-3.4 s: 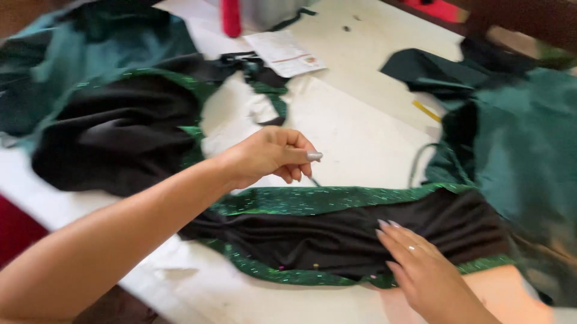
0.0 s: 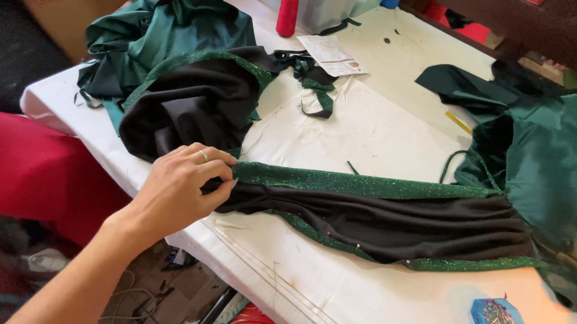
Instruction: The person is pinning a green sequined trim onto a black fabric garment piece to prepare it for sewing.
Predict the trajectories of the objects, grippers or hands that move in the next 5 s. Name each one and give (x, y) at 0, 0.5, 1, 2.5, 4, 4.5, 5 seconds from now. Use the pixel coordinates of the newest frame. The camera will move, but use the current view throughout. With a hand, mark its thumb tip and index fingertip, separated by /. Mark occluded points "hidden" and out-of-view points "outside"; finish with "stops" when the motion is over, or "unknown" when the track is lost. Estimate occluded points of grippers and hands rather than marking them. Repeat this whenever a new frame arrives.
black garment piece with green sequined trim: (347, 216) (346, 212) (353, 211) (345, 222) (333, 225) (348, 213) (345, 222)
left hand: (234, 180)/(225, 185) (234, 178)/(231, 182) (248, 193)/(240, 167) (216, 229)/(227, 232) (275, 193)/(268, 190) (291, 193)/(273, 184) (435, 178)/(420, 172)

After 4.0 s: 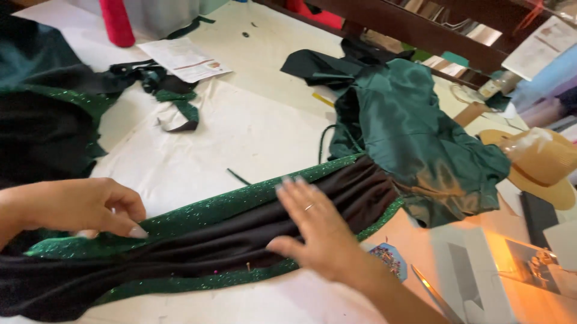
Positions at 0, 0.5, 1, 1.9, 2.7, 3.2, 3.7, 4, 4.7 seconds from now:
black garment piece with green sequined trim: (225, 241) (233, 225) (242, 232) (280, 240) (282, 242) (274, 223) (277, 225) (279, 224) (274, 223)
left hand: (142, 235)/(134, 234) (166, 227)/(136, 227) (304, 162)/(294, 159) (354, 181)/(354, 181) (348, 172)/(349, 173) (320, 161)/(319, 161) (327, 157)/(328, 160) (319, 156)/(322, 158) (316, 162)/(318, 157)
right hand: (272, 242)/(278, 189) (377, 156)/(367, 151) (376, 149)/(370, 142) (369, 151)/(370, 153) (372, 156)/(371, 152) (363, 149)/(354, 143) (355, 162)/(350, 149) (355, 160)/(349, 148) (388, 144)/(385, 130)

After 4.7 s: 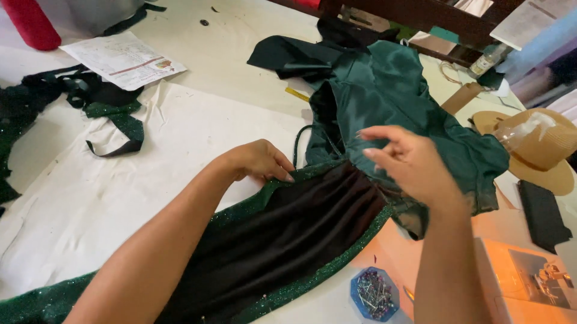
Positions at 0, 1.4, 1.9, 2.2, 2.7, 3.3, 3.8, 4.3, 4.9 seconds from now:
straight sewing pin: hidden hidden (390, 285) (372, 175) (353, 182) hidden hidden (328, 165) (289, 167)
left hand: (287, 179)/(290, 172) (291, 180)/(293, 175) (287, 168)/(291, 164) (287, 176)/(290, 167) (285, 176)/(290, 167) (283, 175)/(288, 167) (284, 178)/(288, 168) (281, 180)/(288, 170) (277, 178)/(287, 170)
right hand: (371, 156)/(366, 138) (377, 301)/(374, 291) (401, 284)/(392, 278) (378, 178)/(377, 167) (354, 173)/(339, 162) (359, 188)/(340, 183) (357, 190)/(339, 182) (333, 166)/(333, 149) (293, 158)/(294, 154)

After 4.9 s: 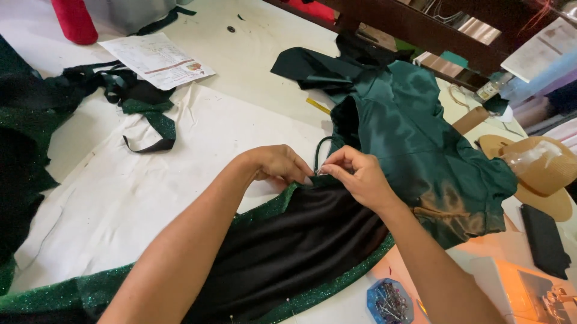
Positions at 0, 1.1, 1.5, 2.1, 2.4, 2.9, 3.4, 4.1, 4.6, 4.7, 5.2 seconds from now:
black garment piece with green sequined trim: (260, 261) (262, 259) (260, 259) (263, 259) (264, 258) (264, 259) (262, 259) (225, 281) (224, 277) (223, 278) (226, 274)
left hand: (301, 184)/(310, 176) (303, 182)/(309, 178) (308, 185)/(309, 179) (309, 187)/(313, 176) (309, 187)/(312, 177) (309, 189)/(312, 181) (310, 186)/(312, 179) (277, 220)/(283, 201) (267, 199)/(273, 185) (273, 204)/(273, 193) (265, 205)/(269, 196)
right hand: (322, 165)/(323, 162) (317, 171)/(318, 168) (315, 166)/(317, 164) (315, 164)/(316, 163) (320, 165)/(318, 166) (320, 169)/(317, 170) (324, 174)/(318, 163) (312, 207)/(304, 191) (307, 191)/(303, 186) stops

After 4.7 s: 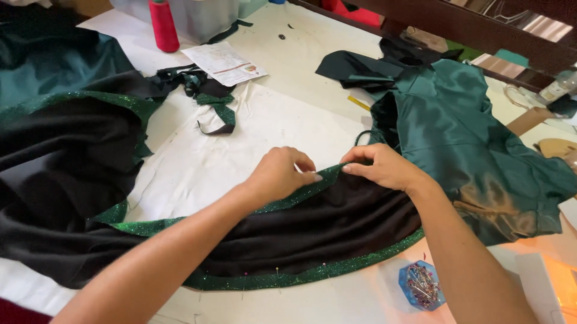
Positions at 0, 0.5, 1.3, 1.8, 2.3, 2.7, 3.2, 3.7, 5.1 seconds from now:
black garment piece with green sequined trim: (269, 238) (271, 236) (269, 235) (267, 235) (269, 238) (265, 240) (268, 236) (261, 252) (269, 247)
left hand: (314, 177)/(314, 170) (306, 181)/(310, 174) (287, 183)/(292, 175) (286, 177)/(292, 172) (240, 209)/(234, 208) (167, 242)/(163, 232) (155, 255)/(138, 241) outside (140, 319)/(138, 295)
right hand: (343, 169)/(341, 167) (345, 169)/(341, 165) (323, 178)/(319, 173) (309, 178)/(306, 177) (316, 177)/(316, 180) (315, 186)/(314, 185) (373, 184)/(364, 170) (404, 170)/(399, 175) (404, 178)/(401, 177)

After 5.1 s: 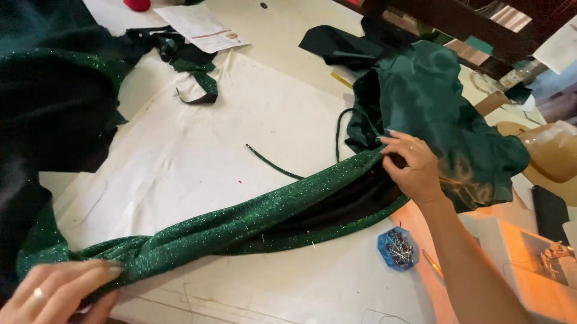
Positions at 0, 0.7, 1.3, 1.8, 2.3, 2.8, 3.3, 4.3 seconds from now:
black garment piece with green sequined trim: (257, 221) (254, 205) (251, 209) (258, 209) (256, 208) stops
left hand: (121, 296)/(118, 272) (111, 205)/(79, 211) (276, 168)/(267, 149) (280, 163)/(273, 159) stops
right hand: (386, 154)/(383, 152) (362, 139)/(352, 135) (420, 214)/(411, 215) (421, 250)/(411, 243) (411, 247)/(409, 247) (423, 245)/(420, 247) (424, 242)/(415, 241) (410, 252)/(406, 256)

